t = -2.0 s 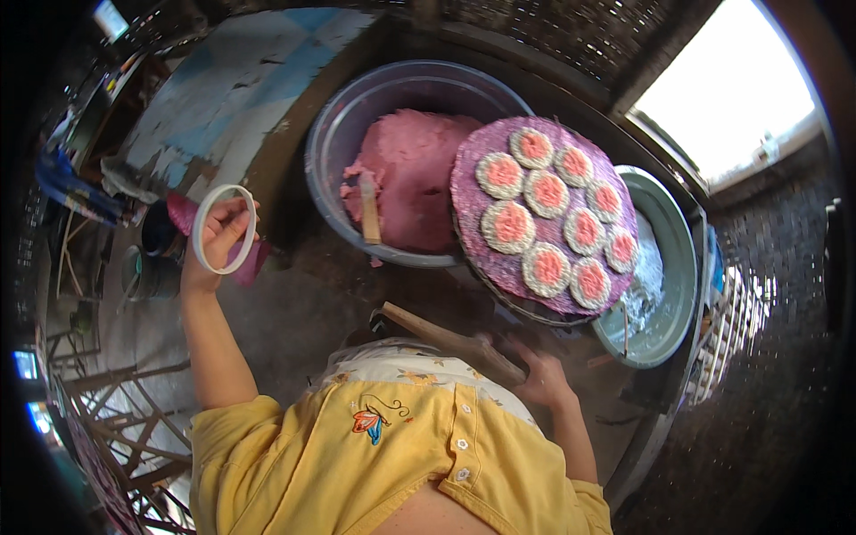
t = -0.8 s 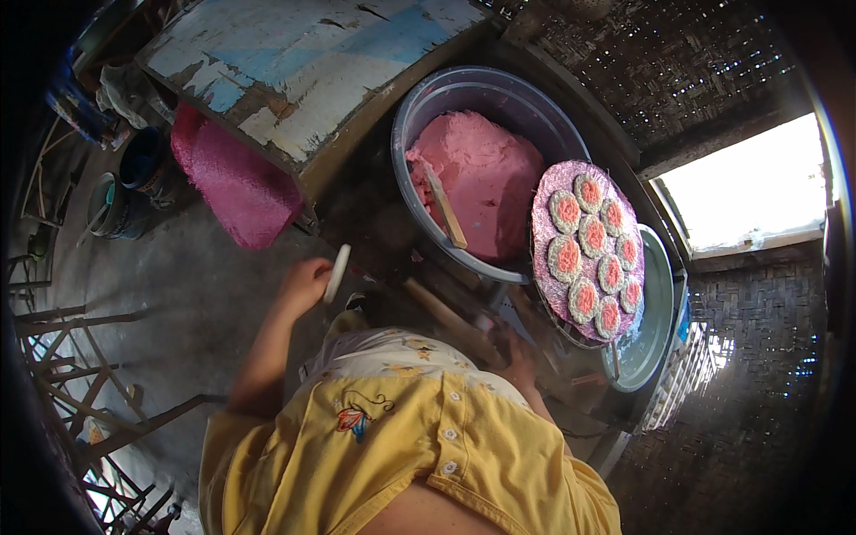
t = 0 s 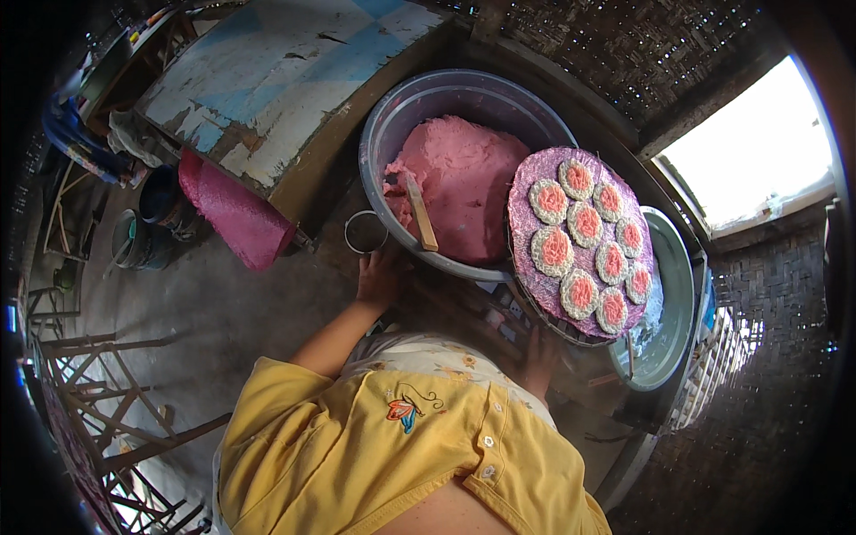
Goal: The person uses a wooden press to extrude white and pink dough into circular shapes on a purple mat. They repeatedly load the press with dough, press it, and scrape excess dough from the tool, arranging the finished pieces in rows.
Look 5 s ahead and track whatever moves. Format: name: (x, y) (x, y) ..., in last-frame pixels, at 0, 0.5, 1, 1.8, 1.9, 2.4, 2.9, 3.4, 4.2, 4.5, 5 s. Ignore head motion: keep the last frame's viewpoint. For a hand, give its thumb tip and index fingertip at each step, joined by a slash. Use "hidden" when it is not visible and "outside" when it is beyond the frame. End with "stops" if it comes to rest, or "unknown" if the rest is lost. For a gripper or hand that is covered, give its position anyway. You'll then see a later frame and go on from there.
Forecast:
purple mat with dough rounds: (580, 243) (580, 243) (580, 243) (580, 243) (586, 244) (586, 243) (585, 242) (519, 142) (256, 25) stops
light magenta round mat: (243, 218) (243, 218) (243, 218) (243, 218) (243, 218) (243, 218) (243, 218) (243, 218) (243, 218) (243, 218) (259, 208)
left hand: (406, 277)/(409, 261) (398, 280)/(401, 263) (428, 184)/(427, 179) (503, 161)/(499, 134) (510, 163)/(510, 136) (510, 162)/(519, 149) (532, 162)/(550, 148) (414, 55)/(443, 32) (171, 74)/(160, 61) (174, 206)/(166, 208) (256, 254)/(265, 257)
right hand: (501, 359)/(535, 328) (516, 356)/(546, 327) (524, 367)/(550, 342) (632, 340)/(638, 334) (640, 316)/(644, 311) (625, 310)/(637, 303) (629, 316)/(634, 301) (657, 249)/(657, 217) (377, 35)/(385, 17) (443, 51)/(452, 31) (582, 203)/(583, 169)

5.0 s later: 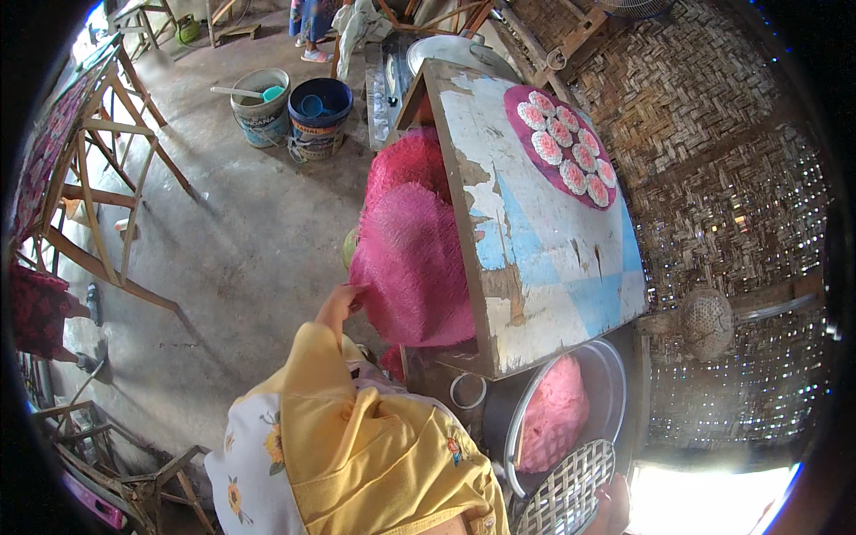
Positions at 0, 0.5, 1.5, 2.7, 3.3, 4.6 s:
white plastic ring mold: (467, 391) (467, 391) (467, 391) (467, 391) (467, 391) (452, 365)
bright pink round mat: (405, 163) (405, 163) (335, 202) (612, 473) (579, 492) (562, 490)
light magenta round mat: (412, 267) (472, 336) (455, 320) hidden hidden hidden
left hand: (361, 279)/(361, 283) (515, 290)/(527, 287) (290, 177)/(291, 167) (504, 338)/(522, 281) (513, 394)/(536, 345) (428, 372)/(445, 372)
right hand: (603, 493)/(616, 475) (571, 504)/(584, 485) (533, 507)/(544, 489) (641, 523)/(655, 520) (545, 513)/(564, 503) (476, 510)/(493, 509)

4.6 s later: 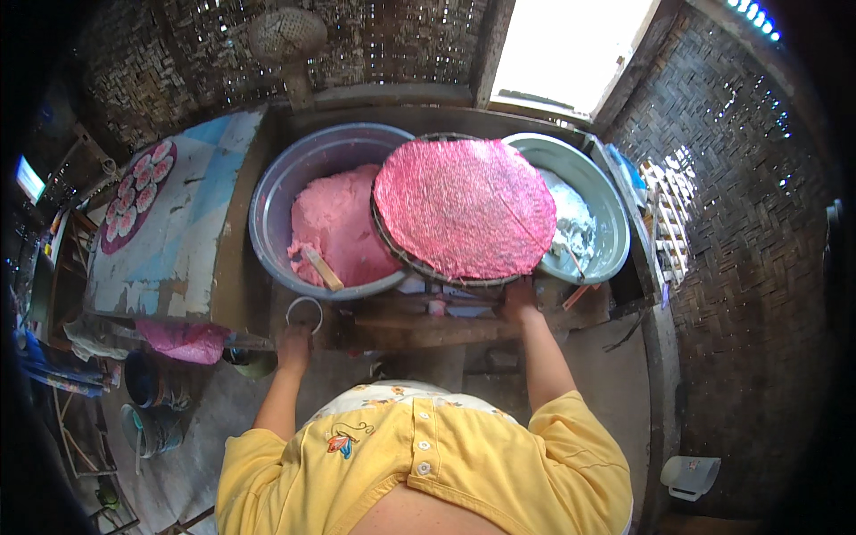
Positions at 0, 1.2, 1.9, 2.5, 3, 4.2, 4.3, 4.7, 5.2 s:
white plastic ring mold: (304, 316) (452, 235) stops
wooden dough press: (441, 325) (589, 330) (614, 316) (540, 223) (475, 200) (459, 193) (466, 195) (480, 190) (489, 182)
left hand: (305, 342)/(310, 324) (454, 258)/(456, 241) (378, 207)/(365, 203) (394, 151)/(402, 144) (357, 124)/(409, 108) (356, 154)/(387, 144) (364, 153)/(393, 145) (432, 157)/(451, 182) (452, 201)/(443, 215)
right hand: (503, 301)/(507, 280) (631, 352)/(622, 323) (642, 358)/(629, 315) (595, 272)/(551, 268) (532, 209)/(501, 236) (501, 196)/(506, 214) (507, 197)/(512, 214) (521, 197)/(522, 230) (528, 192)/(517, 222)

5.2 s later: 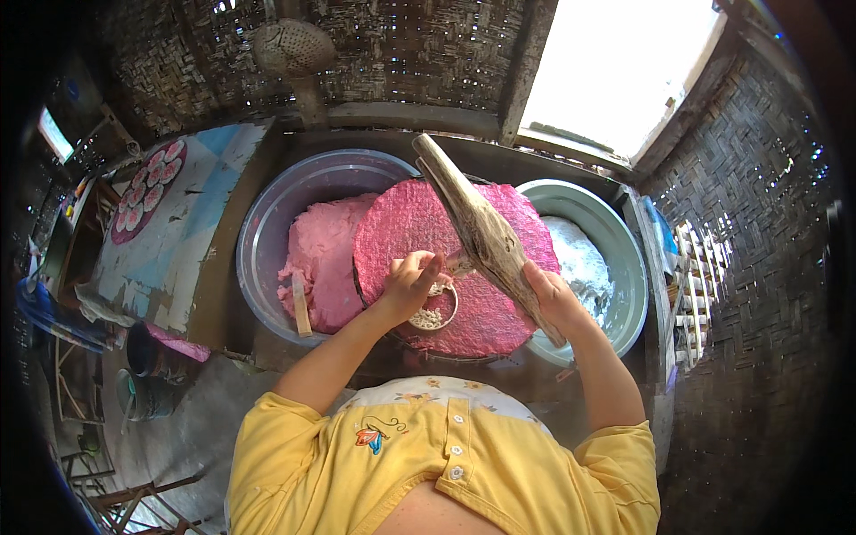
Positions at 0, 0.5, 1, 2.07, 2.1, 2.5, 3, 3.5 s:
wooden dough press: (490, 241) (505, 235) (519, 327) (267, 238) (256, 240) (160, 262) (174, 309) (292, 343)
wooden-handled dough spatula: hidden hidden hidden (554, 342) (552, 343) (633, 282) (603, 285) (613, 317)
left hand: (440, 261)/(436, 268) (420, 267)/(416, 243) (526, 320)/(535, 291) (170, 266)/(182, 242) (160, 272)/(172, 247) (105, 323)/(115, 294) (104, 350)/(111, 312) (171, 357)/(179, 317)
right hand: (527, 264)/(512, 293) (544, 268)/(523, 291) (499, 291)/(511, 230) (558, 313)/(572, 324) (559, 321)/(571, 331) (625, 284)/(619, 284) (594, 290)/(588, 288) (606, 326)/(598, 322)

